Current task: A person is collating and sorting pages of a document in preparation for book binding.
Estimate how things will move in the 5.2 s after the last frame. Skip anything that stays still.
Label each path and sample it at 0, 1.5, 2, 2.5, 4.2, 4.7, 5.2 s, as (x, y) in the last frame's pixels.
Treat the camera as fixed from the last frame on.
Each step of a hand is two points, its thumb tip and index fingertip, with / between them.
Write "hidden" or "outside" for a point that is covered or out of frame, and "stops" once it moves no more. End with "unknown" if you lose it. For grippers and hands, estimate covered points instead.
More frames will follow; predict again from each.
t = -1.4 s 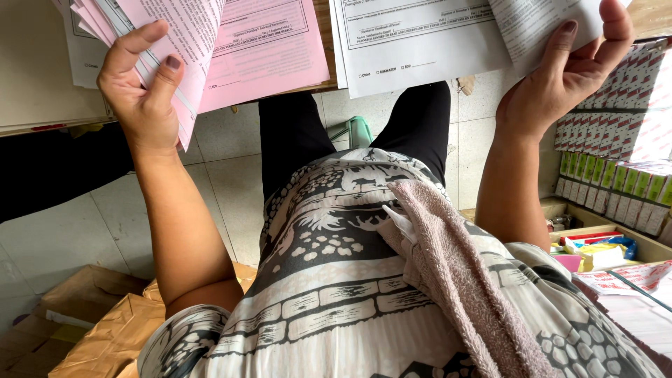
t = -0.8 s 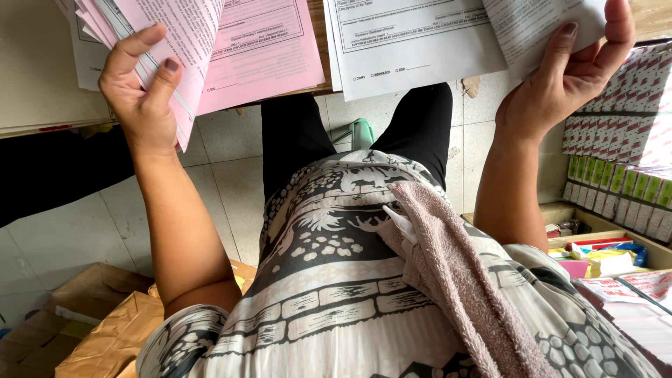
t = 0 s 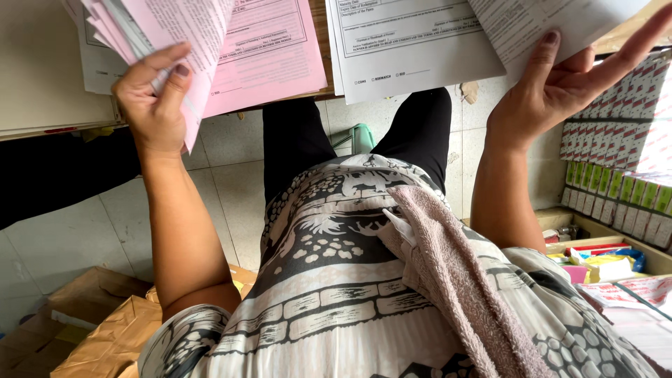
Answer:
bundle of collated pink and white forms: (178, 42) hidden (296, 41) (253, 16) hidden (172, 34) (186, 26)
white printed form sheet: (541, 26) (300, 52) hidden hidden hidden hidden hidden
left hand: (189, 65)/(185, 50) (75, 15)/outside (274, 116)/(289, 107) (238, 84)/(247, 63) unknown
right hand: (549, 38)/(632, 25) (377, 86)/(347, 100) (406, 65)/(378, 47) (402, 50)/(406, 14) (288, 98)/(276, 75) (279, 84)/(276, 38) (286, 90)/(281, 88)

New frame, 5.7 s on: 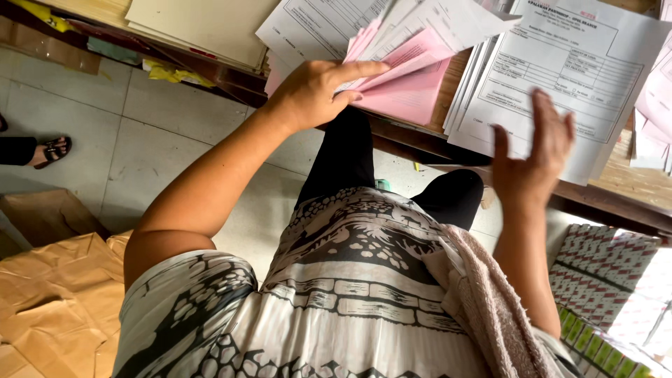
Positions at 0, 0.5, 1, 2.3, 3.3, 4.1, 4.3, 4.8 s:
bundle of collated pink and white forms: (388, 37) (359, 33) (365, 30) (397, 55) (448, 84) (382, 47) (380, 44) (395, 50)
white printed form sheet: (556, 82) (559, 83) (524, 81) (540, 86) hidden hidden hidden hidden
white printed form sheet: hidden hidden hidden hidden (580, 90) (540, 98) (540, 97) (454, 91)
left hand: (356, 89)/(382, 69) (350, 70)/(372, 56) (356, 70)/(378, 53) (372, 94)/(377, 93) (426, 134)/(462, 120) (370, 114)/(366, 104) (375, 105)/(368, 94) (385, 89)/(409, 84)
right hand: (495, 122)/(528, 99) (530, 168)/(552, 151) (517, 163)/(515, 153) (541, 171)/(534, 156) (512, 155)/(525, 132) (530, 162)/(527, 150) (523, 158)/(521, 146) (454, 148)/(450, 139)

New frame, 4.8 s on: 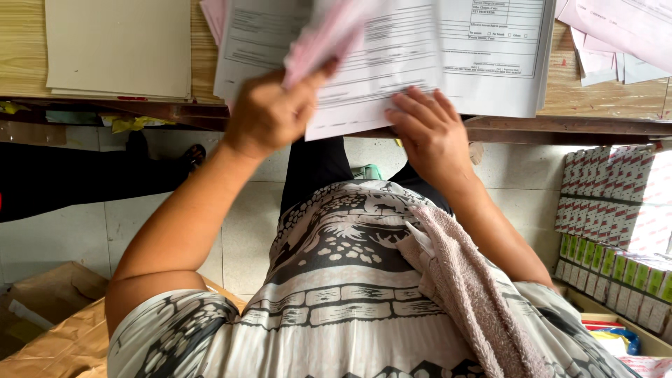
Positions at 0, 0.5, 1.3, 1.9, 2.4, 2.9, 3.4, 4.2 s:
bundle of collated pink and white forms: (299, 42) (278, 9) (298, 23) (329, 54) (451, 33) outside outside outside
left hand: (305, 83)/(326, 71) (273, 43)/(300, 24) (301, 89)/(291, 85) outside outside outside outside outside
right hand: (399, 119)/(391, 112) (344, 123)/(336, 103) (328, 81)/(334, 80) (446, 62)/(439, 21) (528, 49)/(533, 28) outside outside outside/(573, 8)

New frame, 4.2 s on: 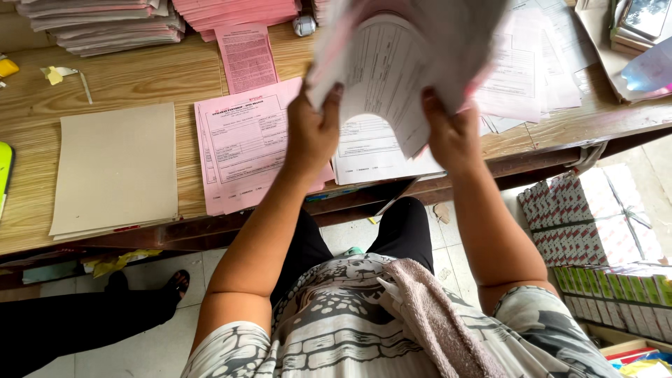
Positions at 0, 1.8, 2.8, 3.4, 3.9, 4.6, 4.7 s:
bundle of collated pink and white forms: (394, 58) (406, 90) (387, 86) (376, 107) (375, 88) (386, 100) (394, 93)
left hand: (338, 92)/(327, 64) (336, 81)/(324, 69) (340, 73)/(307, 41) (334, 91)/(332, 60) (352, 71)/(349, 46) (343, 74)/(339, 47) (340, 73)/(325, 45)
right hand: (424, 91)/(424, 96) (451, 63)/(461, 64) (425, 77)/(429, 71) (422, 86)/(419, 81) (397, 81)/(396, 69) (433, 77)/(434, 74) (449, 73)/(454, 56)

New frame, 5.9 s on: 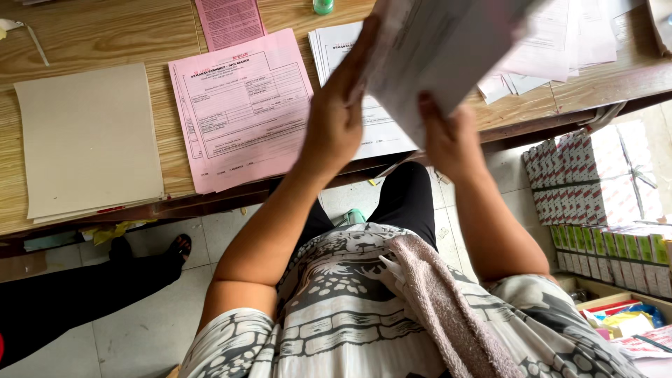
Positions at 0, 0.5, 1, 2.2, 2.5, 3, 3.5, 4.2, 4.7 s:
bundle of collated pink and white forms: (436, 53) (406, 48) (430, 48) (385, 70) (407, 42) (401, 59) (385, 60) (385, 61) (392, 10)
left hand: (359, 83)/(356, 32) (342, 45)/outside (346, 71)/(340, 17) (335, 67)/(333, 31) (340, 44)/outside (353, 75)/(329, 42) (351, 65)/(341, 43) (357, 58)/(357, 47) (323, 30)/outside
right hand: (424, 95)/(421, 106) (454, 45)/(453, 37) (457, 73)/(446, 73) (434, 65)/(427, 54) (465, 33)/(465, 12) (450, 20)/outside (430, 19)/outside (401, 22)/outside outside

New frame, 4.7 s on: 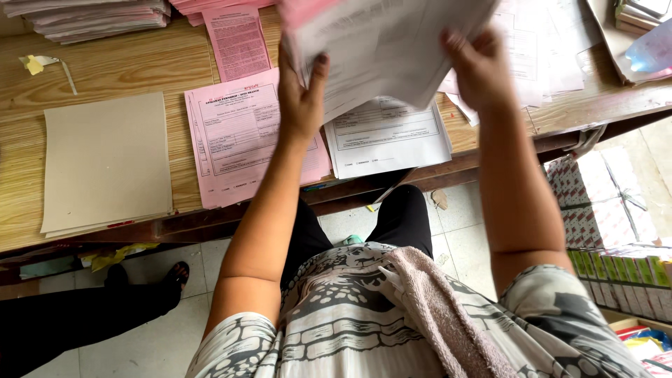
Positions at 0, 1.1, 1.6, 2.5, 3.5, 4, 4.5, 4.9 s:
bundle of collated pink and white forms: (383, 47) (381, 58) (386, 83) (394, 75) (440, 53) (396, 71) (393, 79) (395, 33)
left hand: (326, 63)/(300, 24) (358, 67)/(345, 21) (346, 76)/(342, 44) (349, 79)/(342, 43) (363, 75)/(363, 37) (365, 65)/(367, 53) (371, 67)/(375, 51) (334, 41)/(314, 9)
right hand: (444, 34)/(440, 25) (400, 73)/(406, 43) (422, 72)/(414, 60) (431, 73)/(421, 69) (327, 68)/(336, 2) unknown

